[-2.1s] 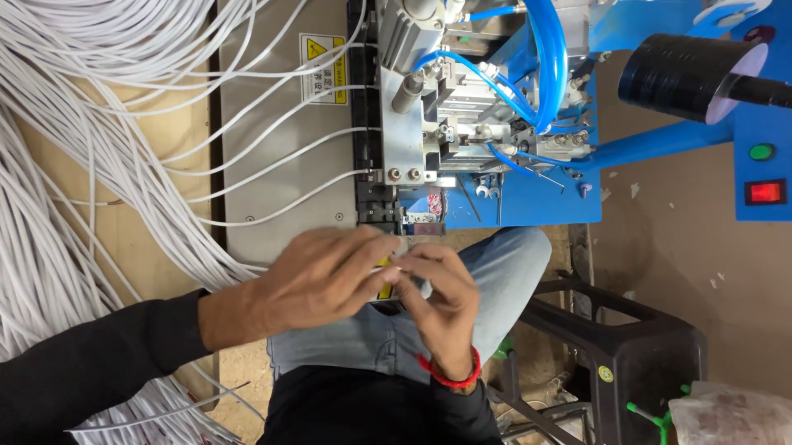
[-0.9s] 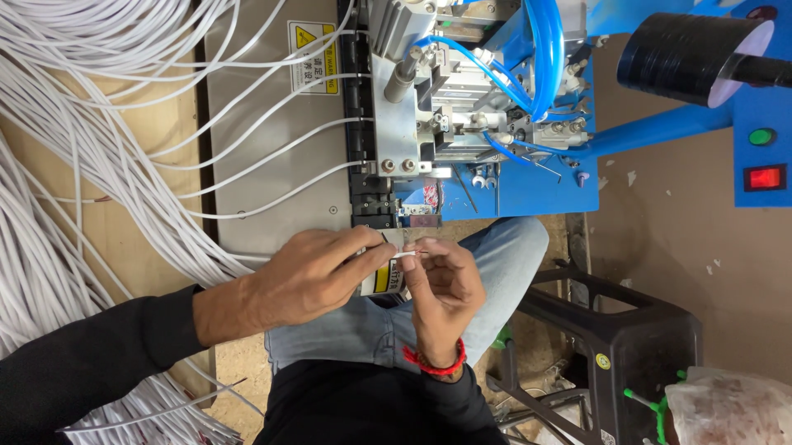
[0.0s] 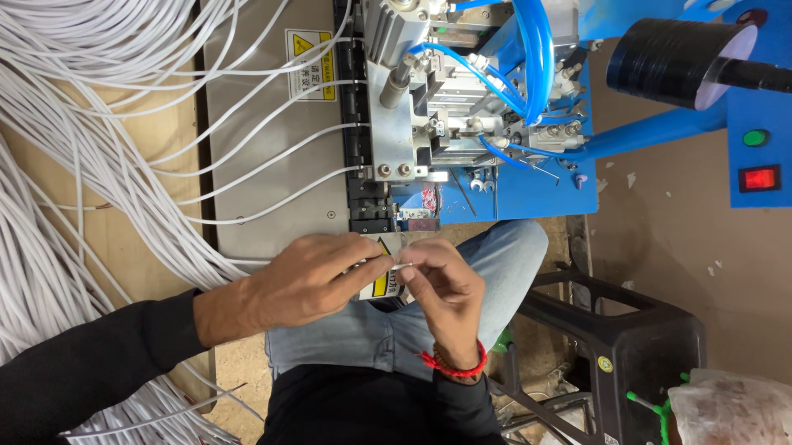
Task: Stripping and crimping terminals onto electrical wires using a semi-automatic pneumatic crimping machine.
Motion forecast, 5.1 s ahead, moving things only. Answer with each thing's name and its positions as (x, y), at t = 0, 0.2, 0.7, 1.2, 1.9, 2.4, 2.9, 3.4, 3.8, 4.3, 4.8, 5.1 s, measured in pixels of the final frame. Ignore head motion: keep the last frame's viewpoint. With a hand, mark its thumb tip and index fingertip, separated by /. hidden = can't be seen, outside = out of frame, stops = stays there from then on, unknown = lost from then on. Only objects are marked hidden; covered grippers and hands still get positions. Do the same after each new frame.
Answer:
white cable: (396, 266) (397, 258) (397, 259) (396, 247) (360, 212) (384, 209) (390, 212) (386, 210) (231, 203) (302, 198) stops
white cable: hidden hidden hidden hidden hidden hidden hidden hidden hidden (351, 307) (374, 258) (370, 255)
left hand: (366, 277)/(388, 260) (371, 272)/(384, 256) (366, 268)/(383, 253) (361, 262)/(382, 239) (341, 235)/(376, 204) (341, 236)/(372, 204) (346, 241)/(374, 208) (349, 240)/(375, 207) (342, 199)/(352, 189) (363, 250)/(381, 234) (374, 254)/(378, 231) (386, 266)/(381, 237)
right hand: (405, 272)/(408, 252) (405, 266)/(429, 244) (413, 268)/(428, 241) (418, 252)/(418, 242) (405, 208)/(401, 206) (409, 210)/(401, 211) (409, 211)/(405, 206) (412, 206)/(410, 204) (319, 321)/(319, 301) (341, 312)/(347, 302) (374, 269)/(375, 251) (397, 265)/(394, 257)

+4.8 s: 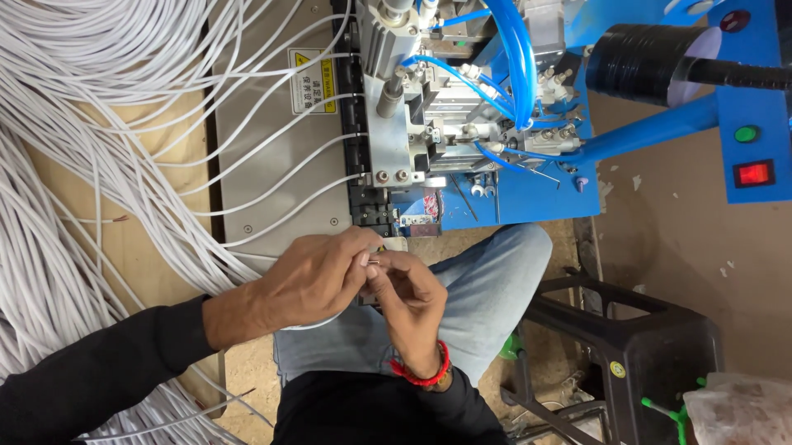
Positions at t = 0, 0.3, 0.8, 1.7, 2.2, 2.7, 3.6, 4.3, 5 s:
white cable: (369, 262) (364, 260) (396, 269) (394, 270) (392, 270) (390, 260) (382, 217) (375, 217) (375, 220)
left hand: (368, 258)/(370, 235) (379, 269)/(373, 241) (370, 272)/(383, 260) (359, 275)/(381, 261) (365, 277)/(385, 264) (363, 267)/(374, 251) (342, 241)/(369, 214) (329, 230)/(354, 207) (340, 244)/(356, 223)
right hand: (369, 274)/(370, 256) (392, 269)/(389, 261) (412, 278)/(430, 264) (403, 275)/(413, 255) (406, 273)/(420, 255) (401, 274)/(412, 257) (401, 217)/(399, 212) (400, 216)/(395, 215) (398, 223)/(398, 220)

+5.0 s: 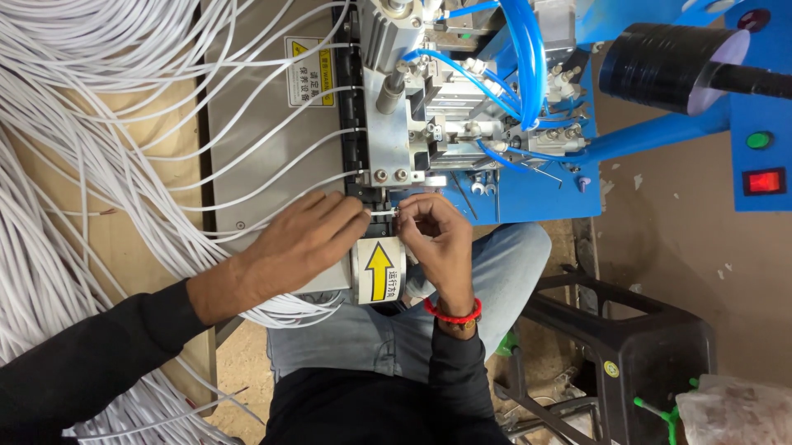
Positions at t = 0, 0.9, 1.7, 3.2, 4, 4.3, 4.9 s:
white cable: (380, 214) (317, 176) (287, 172) stops
white cable: hidden (304, 312) (374, 257) (395, 256) stops
left hand: (344, 237)/(361, 217) (362, 215)/(361, 205) (350, 214)/(353, 197) (369, 270)/(383, 251) (374, 259)/(362, 257) (367, 254)/(365, 250) (360, 259)/(369, 248)
right hand: (403, 217)/(402, 214) (311, 328)/(321, 320) (403, 283)/(401, 267) (401, 263)/(422, 250) (390, 266)/(393, 249) (391, 266)/(403, 267) (397, 265)/(414, 234)

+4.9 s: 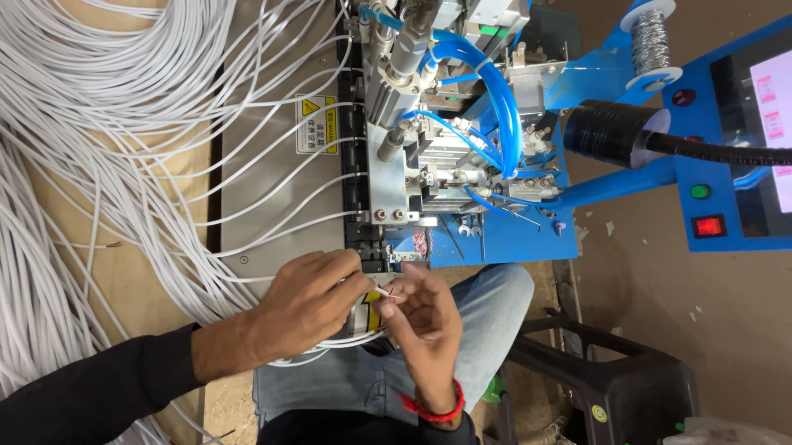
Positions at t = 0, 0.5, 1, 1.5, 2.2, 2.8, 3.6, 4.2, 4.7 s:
white cable: (381, 292) (389, 257) (383, 282) (380, 252) (378, 251) (376, 253) (379, 273) (378, 287) (375, 256)
left hand: (352, 298)/(361, 287) (351, 275)/(380, 254) (355, 292)/(378, 277) (343, 277)/(366, 250) (335, 272)/(358, 248) (336, 278)/(358, 251) (341, 287)/(361, 267) (344, 293)/(359, 274) (333, 276)/(358, 254)
right hand: (387, 304)/(403, 274) (405, 266)/(403, 258) (397, 302)/(397, 298) (393, 254)/(390, 249) (395, 252)/(390, 248) (393, 251)/(388, 247) (398, 279)/(396, 279) (398, 292)/(398, 285) (393, 257)/(392, 251)

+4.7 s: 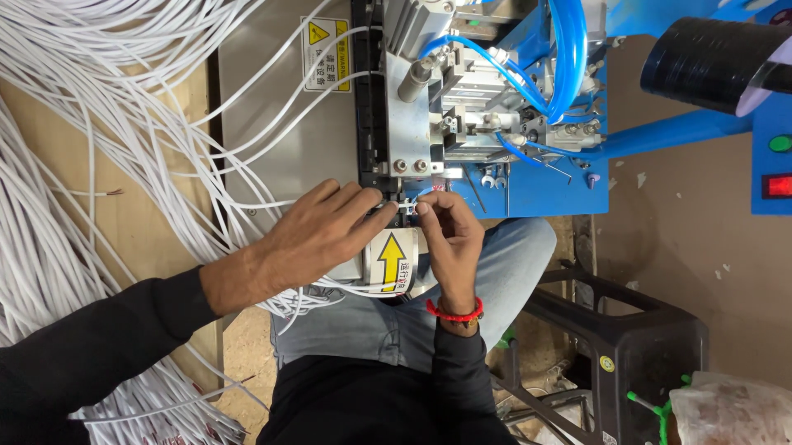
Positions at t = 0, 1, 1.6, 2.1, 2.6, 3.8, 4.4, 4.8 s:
white cable: (403, 205) (398, 236) (398, 239) (402, 245) (403, 241) (398, 201) stops
left hand: (358, 225)/(386, 202) (374, 233)/(381, 209) (379, 238)/(382, 213) (371, 244)/(385, 225) (375, 239)/(384, 222) (358, 220)/(381, 199) stops
right hand: (421, 207)/(420, 200) (418, 243)/(419, 241) (421, 243)/(422, 241) (418, 249)/(421, 244) (419, 248)/(424, 245) (415, 204)/(415, 202) (417, 202)/(415, 205) (414, 198)/(415, 197)

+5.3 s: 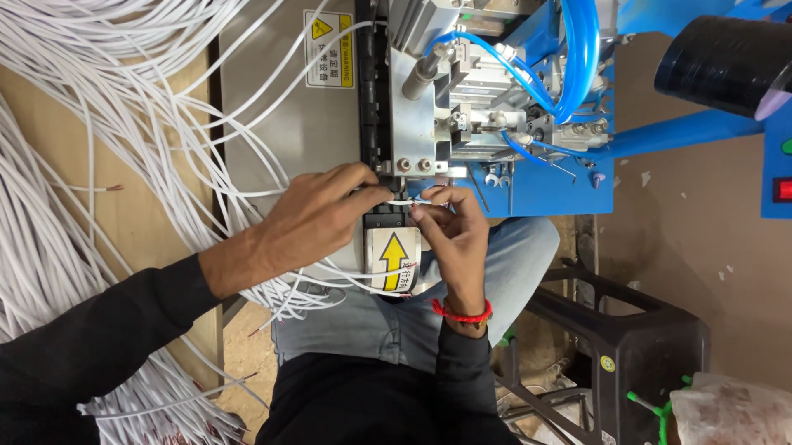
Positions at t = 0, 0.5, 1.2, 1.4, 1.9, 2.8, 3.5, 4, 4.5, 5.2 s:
white cable: (401, 203) (400, 204) (382, 200) (374, 170) (321, 173) stops
pair of white cables: (368, 282) (368, 282) (368, 282) (368, 282) (388, 259) (403, 247) (401, 254) (394, 244) (398, 245) (402, 206)
left hand: (351, 206)/(383, 192) (357, 212)/(383, 196) (342, 212)/(362, 191) (341, 185)/(357, 170) (403, 274)/(404, 237) (396, 258)/(400, 248) (390, 256)/(402, 248) (396, 254)/(394, 244) (388, 249)/(392, 241) (369, 229)/(395, 203)
right hand: (421, 210)/(433, 200) (415, 218)/(416, 207) (431, 222)/(437, 220) (363, 298)/(375, 256) (393, 272)/(406, 251) (430, 257)/(442, 241) (422, 261)/(431, 242) (419, 245)/(434, 234) (434, 253)/(431, 241) (423, 202)/(424, 196)

